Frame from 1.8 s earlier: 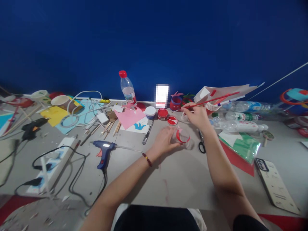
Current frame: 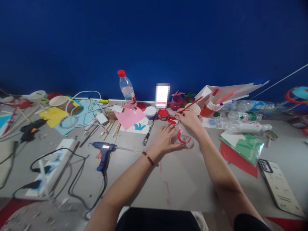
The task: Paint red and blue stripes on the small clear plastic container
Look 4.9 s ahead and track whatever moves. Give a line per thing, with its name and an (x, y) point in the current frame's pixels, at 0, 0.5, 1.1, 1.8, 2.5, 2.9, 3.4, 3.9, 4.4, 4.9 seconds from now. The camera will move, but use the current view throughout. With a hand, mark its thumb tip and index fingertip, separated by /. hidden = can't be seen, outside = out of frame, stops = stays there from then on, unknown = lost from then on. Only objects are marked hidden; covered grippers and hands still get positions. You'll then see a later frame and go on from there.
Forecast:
long red paintbrush: (187, 108) (188, 107) (188, 106) (187, 106) (185, 107) (187, 105) (186, 106) (185, 107) (182, 110) (189, 116)
right hand: (177, 113)/(175, 116) (178, 111)/(176, 114) (178, 111)/(176, 113) (178, 111)/(176, 114) (178, 112)/(176, 113) (178, 111)/(177, 114) (177, 112)/(176, 115) (177, 113)/(175, 116) (175, 110)/(172, 111) (177, 113)/(170, 112)

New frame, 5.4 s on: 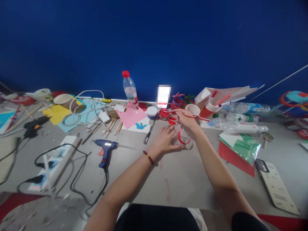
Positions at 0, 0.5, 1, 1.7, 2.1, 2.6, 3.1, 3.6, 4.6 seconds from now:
small clear plastic container with red painted rim: (181, 138) (181, 138) (181, 138) (179, 135) (164, 130) (160, 133) stops
long red paintbrush: (189, 116) (188, 116) (189, 116) (207, 115) (213, 129) (208, 137) (206, 145) (205, 146) (208, 146)
left hand: (183, 147)/(179, 132) (183, 148)/(179, 132) (183, 148)/(179, 132) (180, 144)/(178, 128) (170, 136)/(166, 130) (162, 137)/(163, 133) (165, 136)/(162, 133) stops
right hand: (177, 113)/(170, 112) (176, 113)/(170, 112) (176, 112)/(171, 113) (185, 107)/(183, 111) (200, 118)/(196, 119) (198, 132)/(193, 133) (190, 138)/(187, 138) (187, 139)/(183, 138) (187, 138)/(186, 139)

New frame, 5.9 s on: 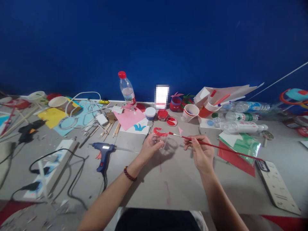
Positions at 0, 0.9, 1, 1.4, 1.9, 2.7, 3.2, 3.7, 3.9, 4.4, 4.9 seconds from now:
right hand: (192, 139)/(192, 140) (193, 140)/(192, 142) (191, 141)/(191, 143) (193, 140)/(192, 141) (190, 141)/(187, 140) (189, 140)/(186, 141) (189, 141)/(185, 142) (190, 138)/(186, 141) (194, 139)/(190, 140) (190, 139)/(186, 143) (196, 138)/(191, 140)

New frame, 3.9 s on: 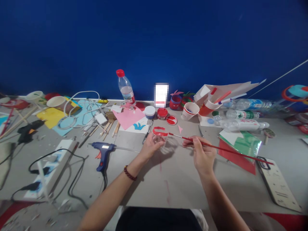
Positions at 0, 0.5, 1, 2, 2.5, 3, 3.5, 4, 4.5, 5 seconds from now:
right hand: (194, 138)/(190, 139) (190, 138)/(185, 142) (196, 137)/(191, 139) (187, 139)/(184, 141) (189, 140)/(186, 141) (189, 140)/(186, 141) (191, 139)/(188, 141) (188, 140)/(186, 141) (191, 140)/(189, 141) (191, 139)/(189, 141)

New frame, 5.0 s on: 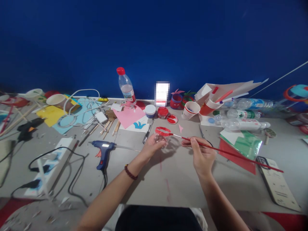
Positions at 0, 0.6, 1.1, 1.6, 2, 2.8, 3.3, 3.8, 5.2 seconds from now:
long red paintbrush: (220, 151) (222, 159) (224, 165) (224, 160) (221, 159) (230, 153) (206, 98) (178, 96) (179, 95)
left hand: (167, 140)/(167, 137) (166, 140)/(166, 137) (165, 139)/(166, 140) (162, 139)/(166, 138) (163, 140)/(166, 138) (165, 140)/(167, 138) (169, 147)/(164, 136) stops
right hand: (192, 138)/(189, 140) (189, 144)/(185, 143) (190, 145)/(187, 144) (190, 142)/(186, 142) (189, 143)/(185, 143) (202, 139)/(200, 140) (180, 103)/(178, 104) (168, 104)/(164, 107) (168, 102)/(164, 106)

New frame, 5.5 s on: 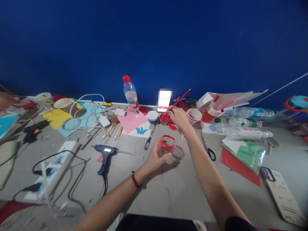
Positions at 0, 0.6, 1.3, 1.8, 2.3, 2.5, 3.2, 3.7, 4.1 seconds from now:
small clear plastic container with red painted rim: (167, 146) (167, 148) (167, 148) (166, 146) (166, 146) (165, 143) stops
long red paintbrush: (178, 101) (183, 102) (183, 101) (181, 102) (207, 110) (209, 121) (203, 144) (209, 148) (212, 148)
left hand: (172, 154)/(167, 144) (172, 156)/(169, 145) (172, 156)/(169, 146) (171, 155)/(168, 145) (168, 151)/(169, 145) (166, 147)/(167, 141) (167, 146)/(164, 140) stops
right hand: (169, 111)/(166, 113) (171, 109)/(168, 112) (172, 110)/(168, 113) (170, 111)/(167, 114) (185, 109)/(188, 113) (194, 120)/(193, 124) (193, 140)/(191, 142) (187, 142)/(188, 144) (188, 141)/(188, 144)

